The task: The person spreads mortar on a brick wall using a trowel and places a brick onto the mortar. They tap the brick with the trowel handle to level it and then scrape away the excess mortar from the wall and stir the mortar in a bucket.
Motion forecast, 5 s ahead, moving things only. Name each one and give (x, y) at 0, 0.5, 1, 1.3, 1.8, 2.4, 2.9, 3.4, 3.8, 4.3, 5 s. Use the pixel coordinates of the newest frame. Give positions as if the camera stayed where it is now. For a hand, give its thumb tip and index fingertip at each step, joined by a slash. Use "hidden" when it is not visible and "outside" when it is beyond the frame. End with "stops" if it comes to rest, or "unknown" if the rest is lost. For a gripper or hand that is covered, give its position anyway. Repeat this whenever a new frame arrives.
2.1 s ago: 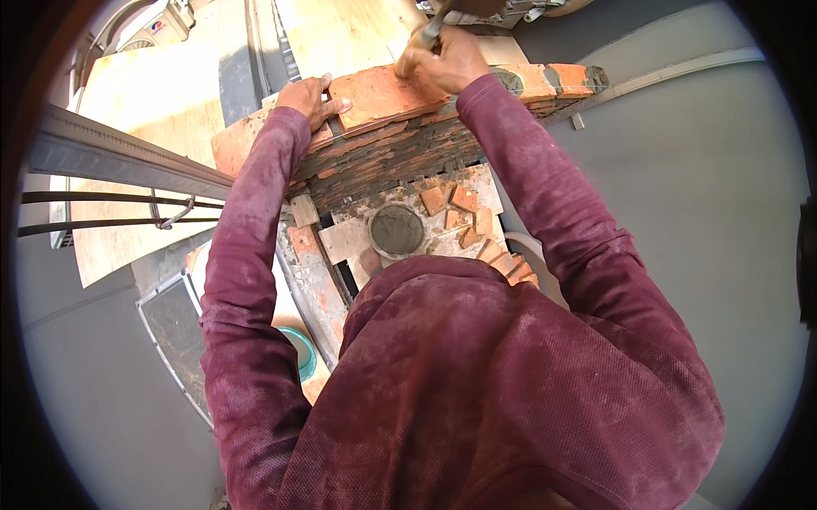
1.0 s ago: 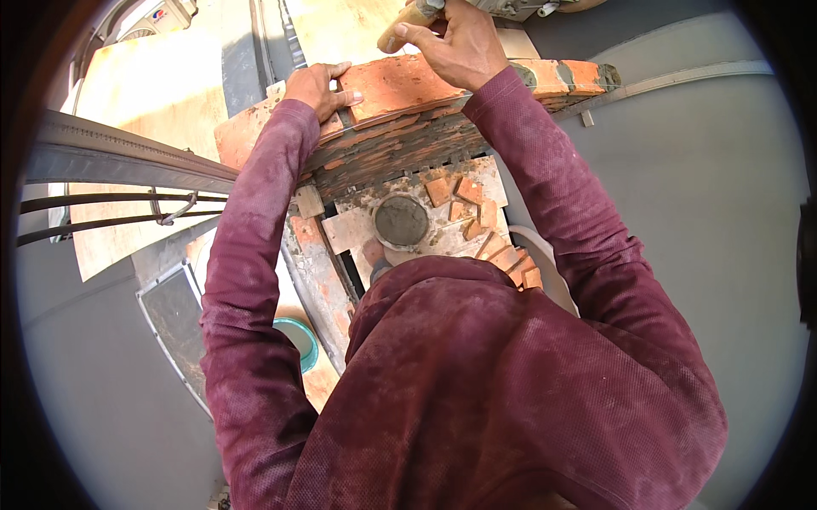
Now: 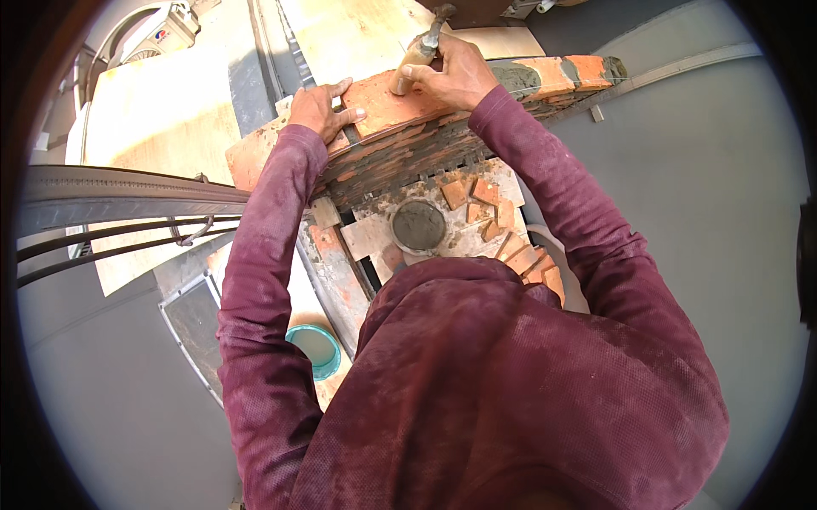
wooden-handled trowel: (438, 25) (458, 8) (452, 19) (461, 30) (454, 34) (359, 170) (510, 123) (489, 276) (474, 259) (413, 215) (422, 233)
left hand: (359, 114)/(345, 79) (377, 137)/(371, 94) (373, 127)/(384, 108) (378, 128)/(386, 103) (433, 257)/(431, 228) (368, 107)/(374, 91) (355, 123)/(373, 101) (454, 261)/(450, 246) (434, 343)/(410, 317) (434, 342)/(416, 318) (422, 334)/(409, 311)
right hand: (406, 64)/(413, 63) (435, 32)/(439, 28) (426, 60)/(435, 42) (441, 62)/(445, 59) (431, 74)/(440, 58) (390, 192)/(397, 179) (529, 147)/(533, 139) (482, 288)/(480, 290) (489, 281)/(488, 273) (429, 230)/(427, 217) (432, 252)/(430, 254)

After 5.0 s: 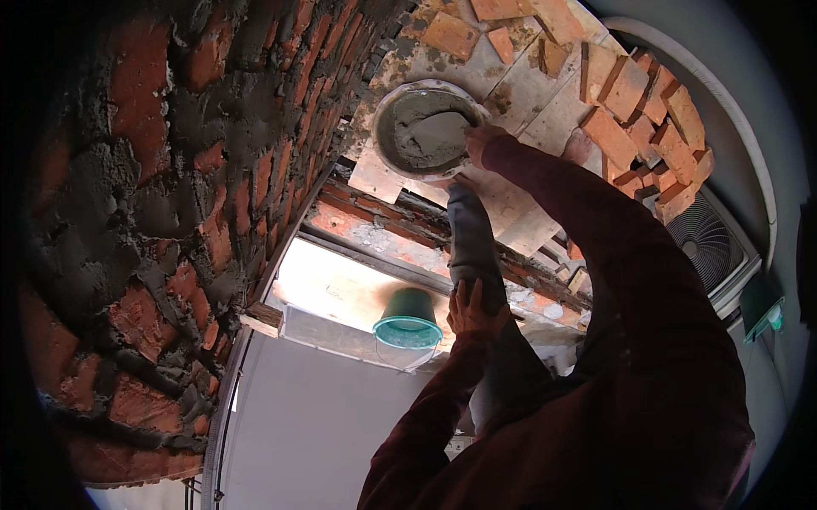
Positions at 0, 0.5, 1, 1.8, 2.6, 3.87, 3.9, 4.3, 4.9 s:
wooden-handled trowel: (443, 131) (417, 147) (441, 160) hidden hidden (445, 122) (447, 125) (438, 137) (436, 143)
left hand: (506, 309)/(479, 278) (496, 313)/(472, 282) (492, 304)/(466, 272) (434, 321)/(407, 312) (427, 281)/(424, 268) (505, 306)/(476, 273) (503, 306)/(477, 275) (489, 311)/(466, 281) (476, 308)/(455, 276)
right hand: (475, 153)/(475, 152) (437, 172)/(444, 166) (481, 196)/(473, 170) unknown

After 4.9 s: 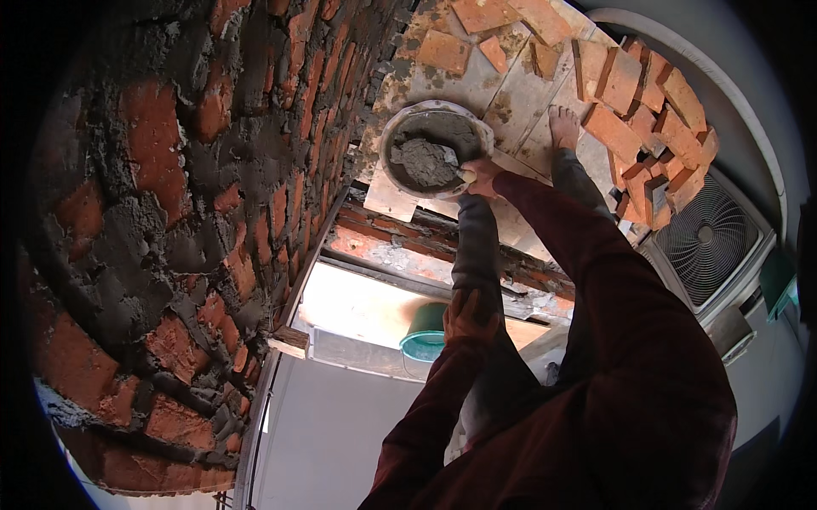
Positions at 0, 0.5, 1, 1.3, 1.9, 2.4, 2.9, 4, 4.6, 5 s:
wooden-handled trowel: (442, 162) (622, 210) hidden hidden hidden (248, 3) (560, 232) (575, 252) (716, 136) (713, 196)
red brick with dark end: (619, 80) (619, 80) (619, 80) (619, 80) (619, 80) (619, 80) (619, 80) (619, 123) hidden hidden
left hand: (496, 318)/(473, 289) (465, 291)/(435, 270) (516, 310)/(493, 302) (522, 314)/(512, 305) (475, 328)/(465, 315) (456, 337)/(453, 323) (450, 296)/(443, 272) (594, 123)/(591, 121) unknown
right hand: (468, 191)/(460, 170) (773, 276)/(754, 220) unknown

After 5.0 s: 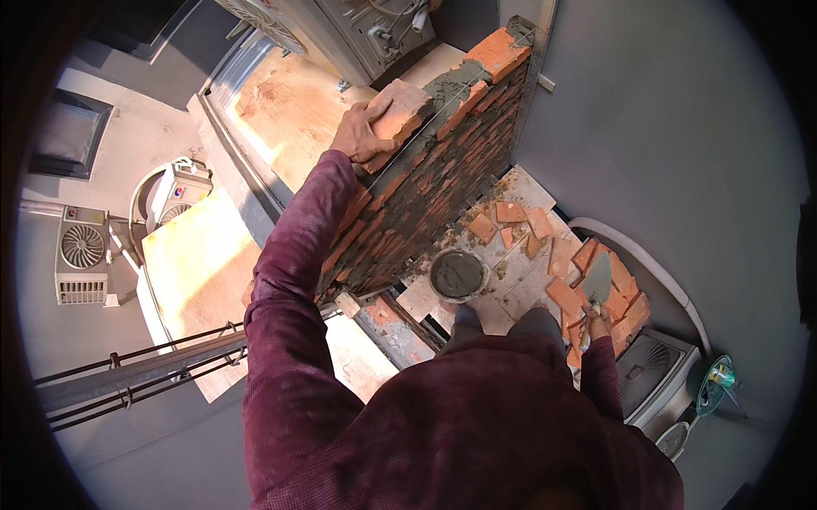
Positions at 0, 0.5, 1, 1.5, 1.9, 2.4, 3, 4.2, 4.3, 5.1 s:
wooden-handled trowel: (596, 288) (570, 193) (405, 19) (383, 42) (370, 42) (370, 42) (397, 46) (369, 56) (373, 45) (350, 65)
red brick with dark end: (396, 121) (399, 123) (399, 124) (400, 134) (398, 131) (403, 127) (403, 131) (389, 140) (393, 134) (394, 133)
left hand: (397, 144)/(387, 99) (399, 155)/(394, 106) (378, 126)/(373, 117) (385, 130)/(374, 119) (373, 141)/(362, 132) (375, 142)/(369, 139) (378, 142)/(372, 137) (365, 145)/(348, 135) (367, 151)/(352, 136) (388, 195)/(363, 149)
right hand: (590, 308)/(589, 307) (578, 227)/(571, 229) (392, 55)/(398, 43) (374, 76)/(389, 63) (367, 78)/(379, 65) (359, 77)/(370, 66) (383, 84)/(393, 71) (370, 109)/(379, 98) (368, 104)/(382, 94) (358, 109)/(369, 98)

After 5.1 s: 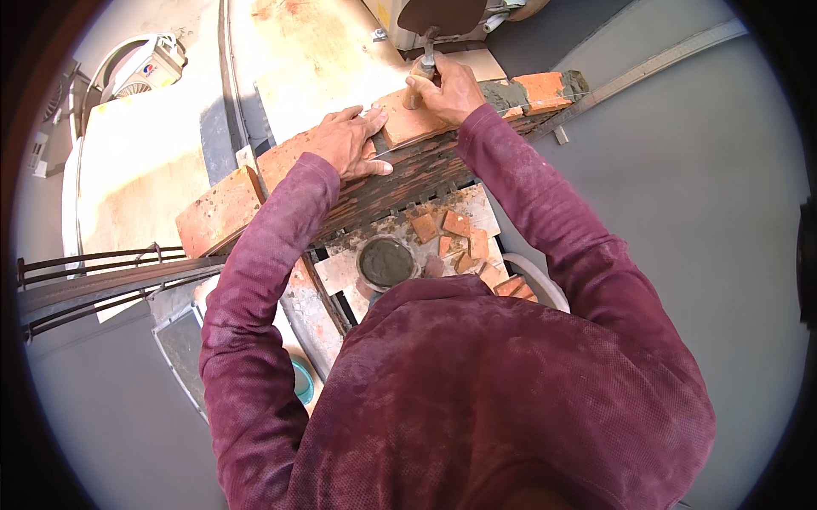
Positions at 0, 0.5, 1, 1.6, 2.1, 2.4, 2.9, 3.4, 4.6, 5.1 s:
wooden-handled trowel: (433, 28) (462, 33) (521, 29) (485, 37) (489, 20) (478, 40) (449, 29) outside (385, 92) (277, 144)
left hand: (385, 170)/(382, 113) (392, 163)/(382, 117) (390, 173)/(385, 121) (380, 176)/(385, 119) (404, 157)/(398, 104) (398, 149)/(413, 109) (395, 144)/(404, 106) (403, 165)/(396, 115) (418, 184)/(422, 150) (432, 213)/(437, 184)
right hand: (413, 74)/(424, 69) (436, 71)/(444, 65) (470, 70)/(475, 63) (436, 83)/(443, 72) (460, 55)/(467, 50) (457, 75)/(468, 71) (438, 64)/(448, 57) (441, 40)/(456, 34) (421, 99)/(422, 91) (316, 159)/(315, 147)

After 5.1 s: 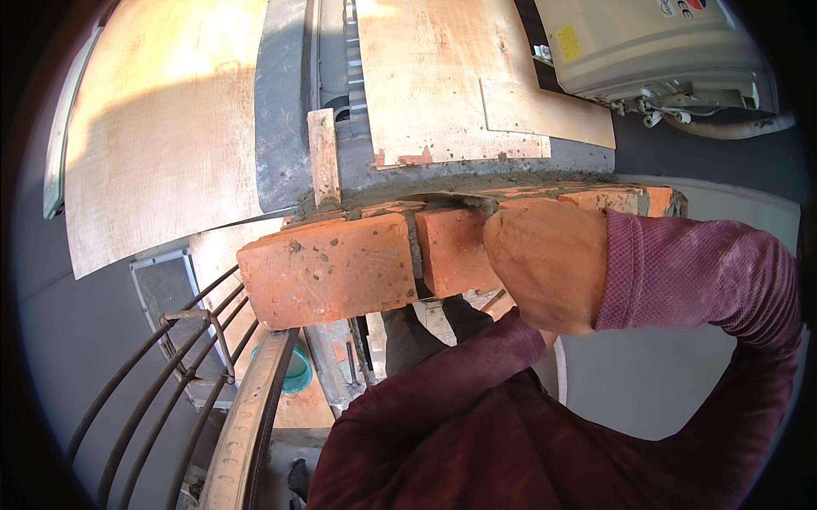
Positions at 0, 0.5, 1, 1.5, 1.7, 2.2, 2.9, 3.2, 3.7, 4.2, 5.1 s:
wooden-handled trowel: (467, 203) (483, 198) (699, 292) (518, 318) (476, 312) (435, 268) (440, 325) (412, 339) (484, 338) (494, 336) (490, 336)
teal plastic bucket: (296, 370) (296, 370) (296, 370) (296, 370) (296, 370) (296, 370) (296, 368) (354, 374) (441, 334) (456, 329) (450, 329)
left hand: (550, 310)/(562, 279) (554, 284)/(574, 248) (516, 360)/(531, 318) (417, 406)/(407, 377) (428, 409)/(409, 380) (388, 385)/(376, 379) (269, 374)/(276, 378) (331, 388)/(335, 382) (450, 350)/(449, 341) (474, 336)/(472, 328) (472, 338)/(469, 331)
right hand: (540, 286)/(539, 262) (566, 241)/(544, 222) (695, 362)/(699, 341) (518, 352)/(522, 338) (486, 334)/(485, 322) (438, 283)/(437, 276) (439, 356)/(444, 348) (402, 359)/(406, 357) (469, 353)/(465, 355) (479, 347)/(475, 351) (477, 346)/(473, 353)

